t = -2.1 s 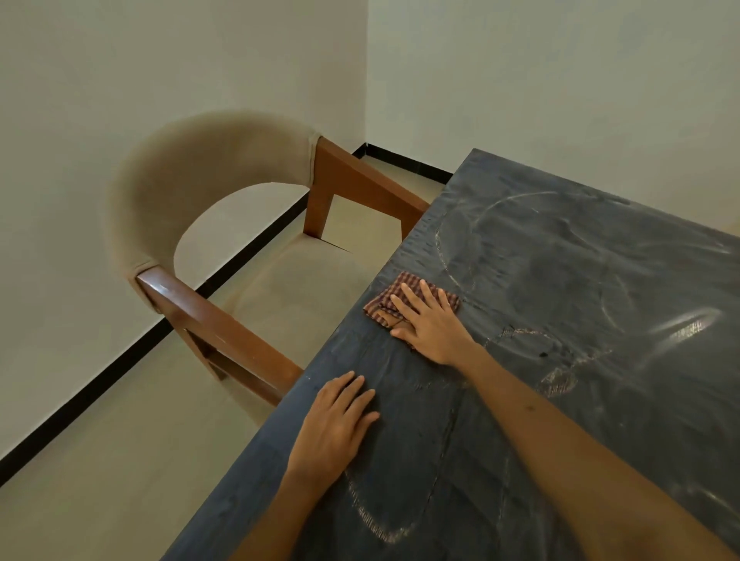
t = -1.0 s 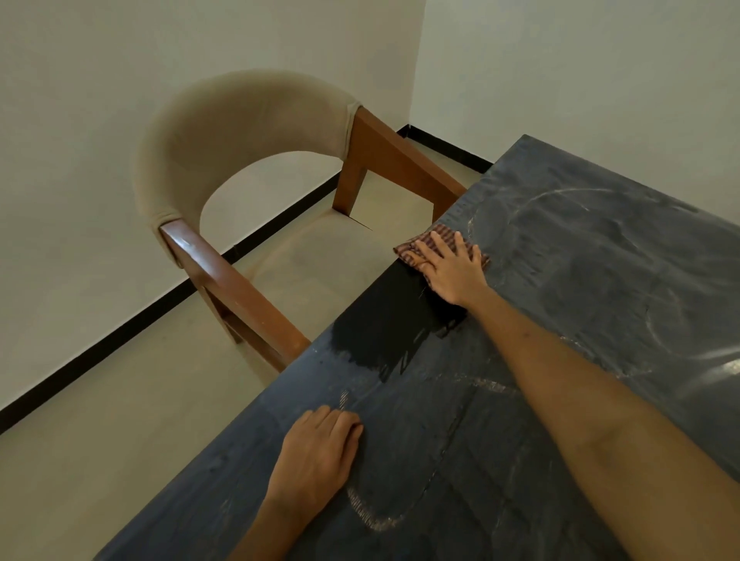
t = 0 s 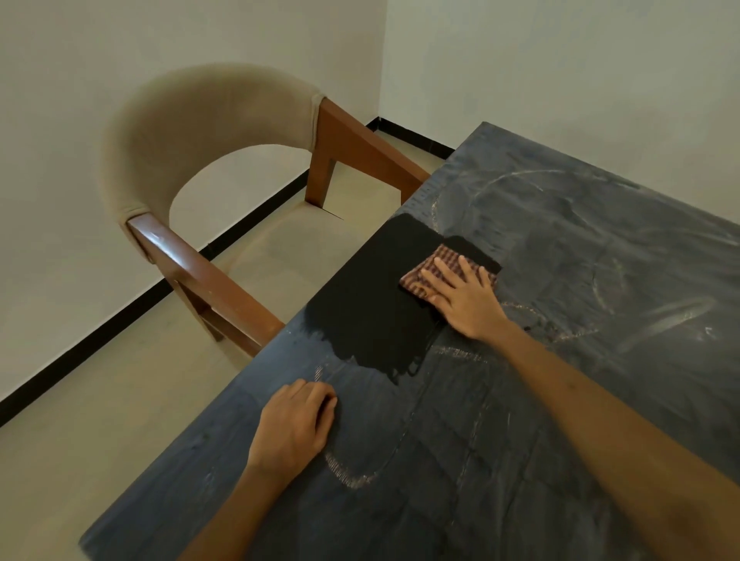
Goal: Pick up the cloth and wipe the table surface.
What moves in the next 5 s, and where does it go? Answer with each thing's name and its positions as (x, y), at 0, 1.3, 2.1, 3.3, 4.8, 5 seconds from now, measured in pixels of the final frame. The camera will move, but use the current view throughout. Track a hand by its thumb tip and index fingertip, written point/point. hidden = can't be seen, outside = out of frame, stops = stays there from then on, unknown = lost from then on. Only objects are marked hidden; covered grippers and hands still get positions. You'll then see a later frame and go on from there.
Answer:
red checkered cloth: (447, 276) (470, 382) (455, 366) (298, 359) (352, 489) (404, 449)
left hand: (333, 400)/(333, 401) (334, 403)/(335, 396) (311, 435)/(310, 418) (206, 552)/(214, 537) outside outside
right hand: (431, 292)/(425, 268) (469, 414)/(448, 386) (445, 382)/(443, 365) (277, 381)/(268, 348) (331, 544)/(322, 490) (395, 498)/(383, 455)

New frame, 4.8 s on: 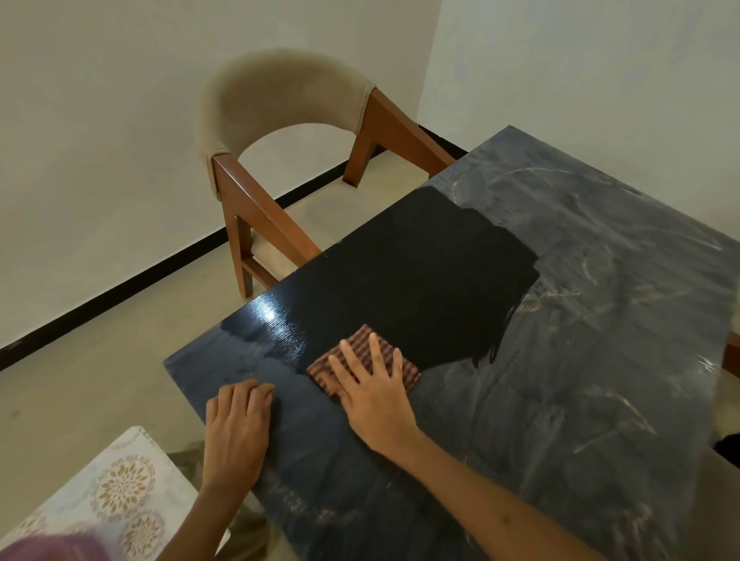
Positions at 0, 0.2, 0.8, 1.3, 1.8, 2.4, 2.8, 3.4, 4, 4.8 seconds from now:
red checkered cloth: (363, 364) (406, 346) (326, 385) (227, 332) (218, 381) (314, 499) (378, 423) (345, 539) (483, 402) (536, 343)
left hand: (269, 402)/(260, 393) (286, 417)/(277, 409) (233, 456)/(232, 446) (231, 478)/(231, 451) (200, 492)/(216, 473) (197, 508)/(214, 508) (221, 497)/(236, 499) (246, 499)/(260, 489) (413, 470)/(420, 462) (527, 377)/(524, 368)
right hand: (343, 395)/(339, 365) (395, 376)/(389, 353) (303, 416)/(301, 385) (195, 355)/(196, 320) (193, 415)/(185, 383) (292, 553)/(279, 504) (358, 454)/(355, 421) outside/(309, 546) (472, 430)/(458, 401) (526, 369)/(502, 347)

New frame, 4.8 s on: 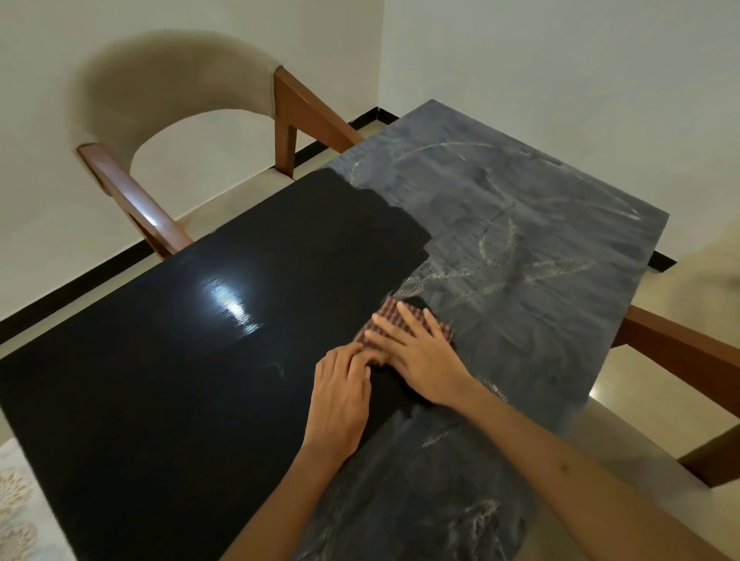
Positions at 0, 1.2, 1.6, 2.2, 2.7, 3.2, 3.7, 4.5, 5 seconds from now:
red checkered cloth: (404, 330) (470, 330) (521, 310) (506, 400) (571, 362) (476, 535) (457, 395) outside outside
left hand: (364, 368)/(372, 357) (413, 374)/(417, 365) (417, 383)/(422, 375) (436, 415)/(442, 404) (429, 421)/(435, 412) (377, 520)/(388, 503) (325, 503)/(337, 485) outside/(217, 553) outside
right hand: (389, 358)/(371, 335) (461, 353)/(444, 330) (501, 319)/(495, 298) (493, 425)/(473, 392) (551, 373)/(545, 339) outside/(439, 525) (433, 403)/(425, 369) outside outside

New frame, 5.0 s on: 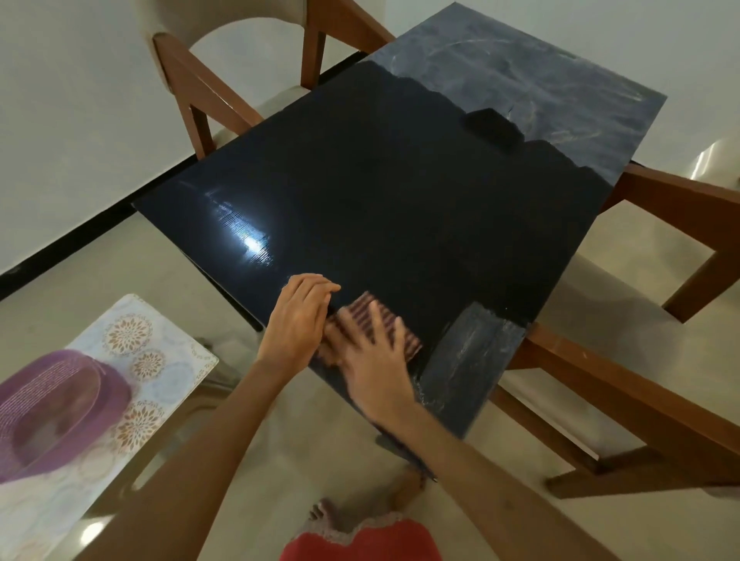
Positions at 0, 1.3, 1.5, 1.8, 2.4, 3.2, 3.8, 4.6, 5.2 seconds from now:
red checkered cloth: (370, 333) (440, 406) (430, 453) (441, 454) (539, 298) (673, 272) (693, 242) outside outside
left hand: (323, 292)/(333, 288) (392, 314)/(397, 309) (403, 316)/(409, 311) (405, 317)/(410, 311) (451, 307)/(452, 302) (649, 254)/(632, 249) (635, 232)/(624, 221) (715, 220)/(698, 205) (705, 176)/(690, 163)
right hand: (340, 363)/(332, 332) (423, 444)/(402, 402) (426, 499)/(388, 466) (449, 482)/(410, 459) (547, 319)/(524, 293) (682, 255)/(669, 242) (701, 222)/(681, 220) outside outside/(739, 128)

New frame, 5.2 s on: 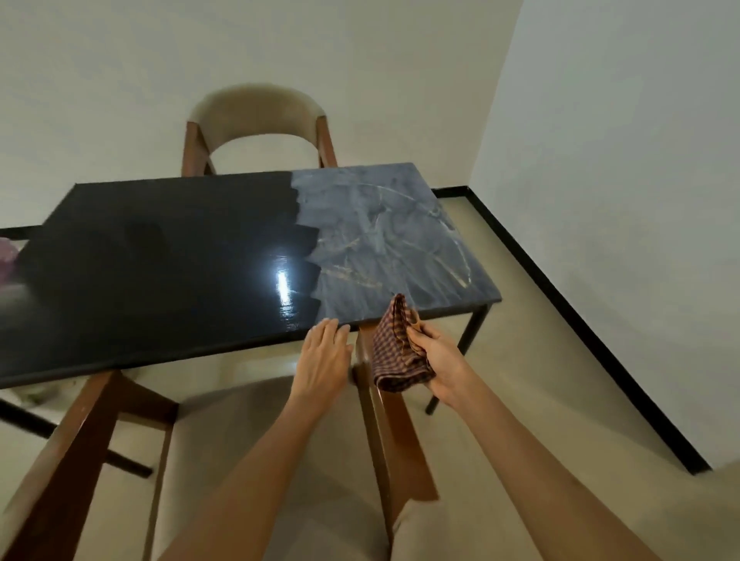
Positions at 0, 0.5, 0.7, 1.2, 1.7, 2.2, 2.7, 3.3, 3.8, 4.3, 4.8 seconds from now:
red checkered cloth: (400, 346) (443, 296) (451, 257) (432, 201) (388, 177) (315, 187) (301, 182) (319, 184) (331, 171) (345, 185) (350, 177)
left hand: (346, 352)/(343, 332) (400, 311)/(393, 293) (415, 282)/(404, 267) (406, 235)/(393, 227) (376, 204)/(362, 212) (335, 204)/(323, 213) (327, 202)/(318, 209) (340, 207)/(330, 214) stops
right hand: (408, 332)/(398, 324) (449, 282)/(439, 278) (456, 245)/(446, 243) (429, 191)/(424, 189) (379, 166)/(371, 169) (318, 193)/(300, 190) (304, 187)/(287, 186) (320, 188)/(305, 191) (327, 174)/(315, 171) (343, 185)/(331, 190) (343, 175)/(326, 176)

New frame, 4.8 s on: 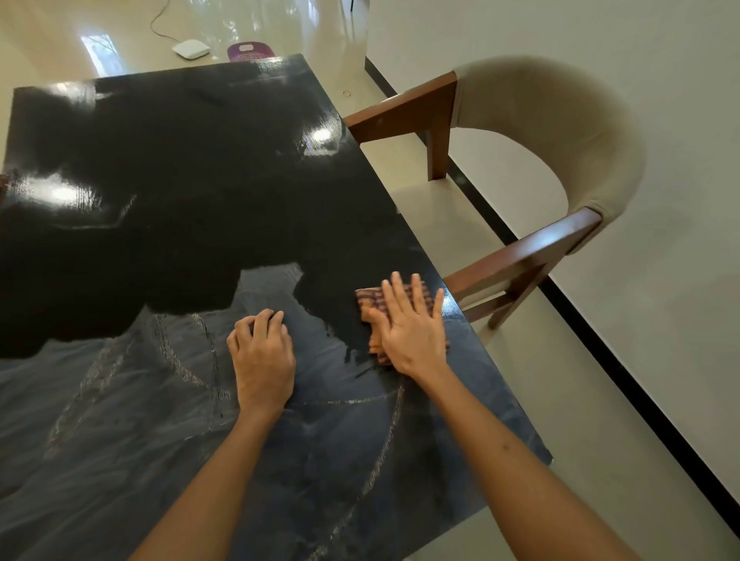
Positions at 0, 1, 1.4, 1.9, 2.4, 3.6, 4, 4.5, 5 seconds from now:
red checkered cloth: (399, 323) (463, 378) (452, 420) (428, 469) (516, 429) (346, 301) (296, 284) (258, 280) (286, 295)
left hand: (278, 329)/(272, 319) (279, 330)/(274, 315) (283, 354)/(277, 335) (300, 387)/(291, 368) (299, 417)/(289, 393) (163, 433)/(150, 398) (142, 406)/(135, 383) (137, 407)/(138, 390) (135, 408)/(139, 391)
right hand: (375, 307)/(386, 279) (438, 363)/(454, 330) (423, 402)/(441, 363) (396, 465)/(406, 417) (524, 418)/(537, 403) (337, 323)/(364, 280) (269, 297)/(284, 276) (222, 288)/(243, 266) (257, 307)/(277, 278)

